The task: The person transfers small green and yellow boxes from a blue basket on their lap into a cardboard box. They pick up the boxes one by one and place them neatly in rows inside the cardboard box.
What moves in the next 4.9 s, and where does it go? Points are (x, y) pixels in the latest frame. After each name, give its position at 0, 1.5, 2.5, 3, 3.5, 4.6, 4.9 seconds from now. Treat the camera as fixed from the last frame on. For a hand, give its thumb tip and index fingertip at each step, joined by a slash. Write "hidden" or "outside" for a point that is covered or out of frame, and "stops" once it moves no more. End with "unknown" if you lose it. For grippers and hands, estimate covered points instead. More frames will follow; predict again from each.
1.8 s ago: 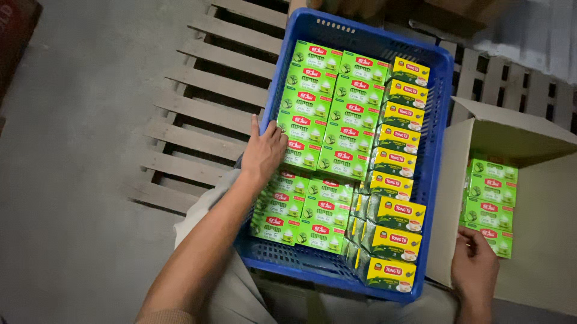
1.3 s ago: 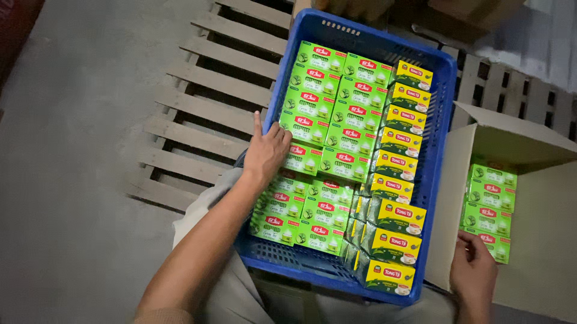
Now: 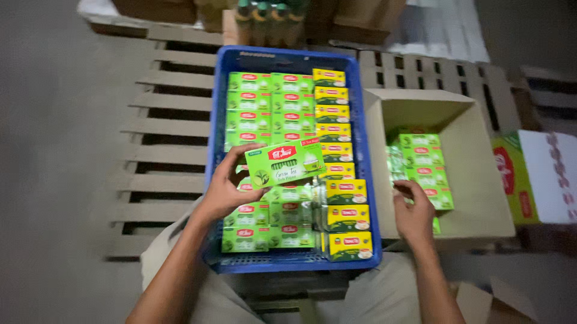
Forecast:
green Teh Jawa tea box: (285, 163) (439, 213) (417, 230) (441, 223) stops
left hand: (270, 191)/(259, 147) (423, 246)/(434, 228) (408, 244)/(418, 228) (406, 243)/(412, 231) (400, 243)/(412, 232) (365, 260)/(375, 248) (284, 225)/(287, 201)
right hand: (397, 197)/(395, 183) (453, 239)/(431, 205) (424, 225)/(419, 228) (397, 222)/(389, 199) (400, 215)/(395, 196) (392, 190)/(384, 179) (397, 189)/(388, 184)

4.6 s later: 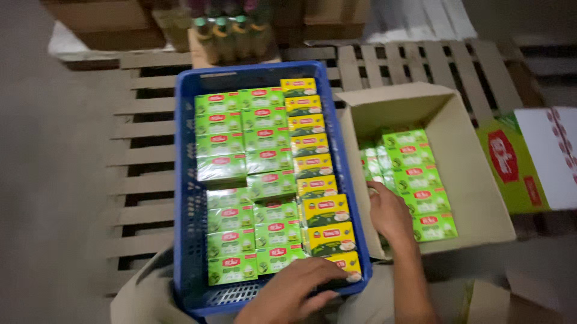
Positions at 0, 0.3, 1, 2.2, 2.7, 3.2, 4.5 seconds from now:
green Teh Jawa tea box: (271, 184) (271, 184) (271, 183) (262, 182) (306, 200) (393, 203) (359, 145)
left hand: (338, 294)/(350, 277) (260, 253)/(262, 226) (257, 209)/(252, 174) (246, 203)/(239, 168) (290, 228)/(276, 184) (373, 225)/(371, 173) (389, 261)/(402, 240)
right hand: (376, 197)/(367, 185) (382, 194)/(374, 190) (381, 195)/(374, 188) (378, 191)/(373, 187) (385, 198)/(387, 171) (398, 230)/(395, 181) (369, 155)/(360, 138)

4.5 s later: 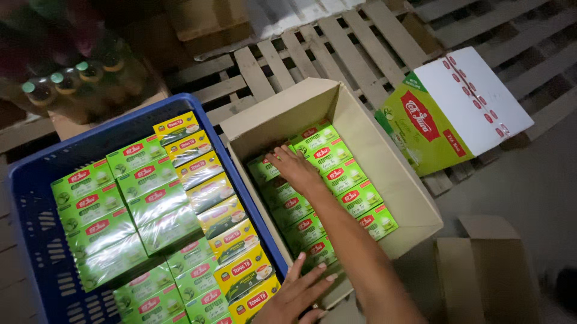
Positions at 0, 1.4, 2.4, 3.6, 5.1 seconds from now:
green Teh Jawa tea box: (113, 261) (113, 261) (113, 261) (120, 264) (56, 302)
left hand: (325, 311)/(330, 281) (316, 309)/(328, 301) outside (102, 281)/(86, 266) outside/(7, 309)
right hand: (286, 171)/(269, 157) (296, 172)/(281, 160) (292, 215)/(283, 210) (289, 225)/(284, 210) (288, 224)/(280, 211)

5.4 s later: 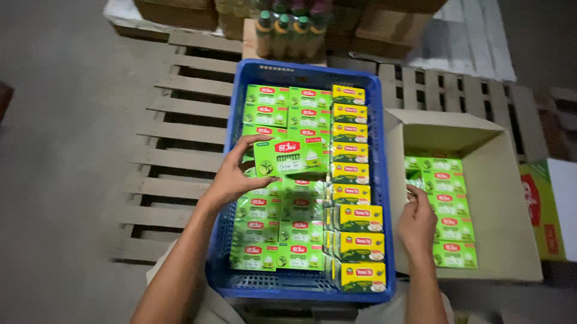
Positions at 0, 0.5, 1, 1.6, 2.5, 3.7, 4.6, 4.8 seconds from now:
green Teh Jawa tea box: (288, 156) (337, 200) (355, 210) (437, 183) (403, 178) (410, 178) stops
left hand: (275, 180)/(270, 138) (319, 223)/(316, 174) (328, 221)/(323, 173) (380, 221)/(387, 199) (438, 292)/(448, 267) (427, 283)/(446, 268) (308, 231)/(312, 208) (285, 196)/(284, 169)
right hand: (415, 204)/(409, 188) (368, 219)/(381, 187) (356, 234)/(369, 191) (435, 205)/(449, 175) (410, 189)/(402, 164) (420, 190)/(418, 170) (401, 187)/(394, 182) (387, 184)/(395, 180)

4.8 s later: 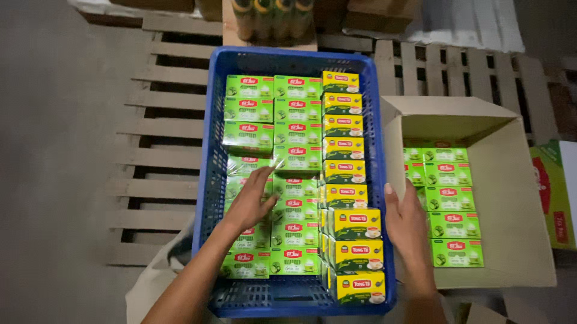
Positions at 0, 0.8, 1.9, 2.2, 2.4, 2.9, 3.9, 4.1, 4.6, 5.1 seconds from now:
green Teh Jawa tea box: (297, 158) (298, 155) (290, 165) (319, 177) (366, 207) (452, 266) (408, 195) (406, 197) (399, 198) (404, 200)
left hand: (276, 198)/(274, 167) (285, 178)/(286, 145) (291, 184)/(274, 153) (310, 199)/(292, 154) (346, 227)/(338, 173) (414, 276)/(408, 207) (424, 295)/(442, 287) (429, 296)/(443, 287) (426, 297)/(441, 289) (427, 296)/(437, 288)
right hand: (388, 186)/(398, 179) (391, 189)/(400, 178) (383, 188)/(403, 177) (422, 195)/(437, 178) (420, 223)/(446, 183) (431, 278)/(443, 225) (398, 210)/(396, 178) (399, 211)/(397, 181) (393, 211)/(396, 194) (396, 212)/(398, 193)

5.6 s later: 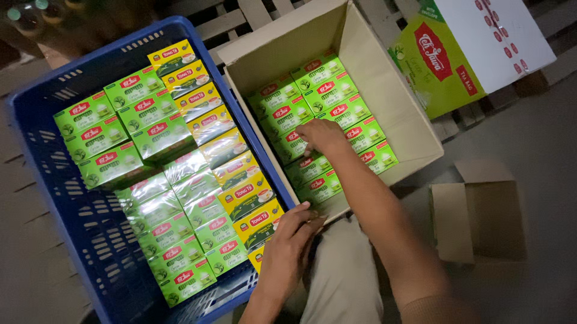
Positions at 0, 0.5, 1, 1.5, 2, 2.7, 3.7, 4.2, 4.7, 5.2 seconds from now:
green Teh Jawa tea box: (111, 165) (111, 165) (111, 165) (114, 164) (121, 164) (111, 179) (223, 217) (304, 149) (311, 165) (306, 164)
left hand: (316, 232)/(323, 220) (316, 237)/(323, 223) (213, 254)/(213, 230) (119, 186)/(106, 157) (123, 185)/(102, 159) (93, 197)/(83, 181) (219, 246)/(199, 197) (268, 204)/(233, 156) (318, 249)/(336, 223) (318, 243)/(331, 217)
right hand: (311, 153)/(310, 141) (319, 146)/(306, 134) (306, 176)/(295, 164) (310, 165)/(302, 157) (312, 160)/(305, 148) (305, 159)/(301, 154) (238, 244)/(210, 195) (317, 178)/(310, 126) (326, 179)/(301, 154) (321, 176)/(297, 152)

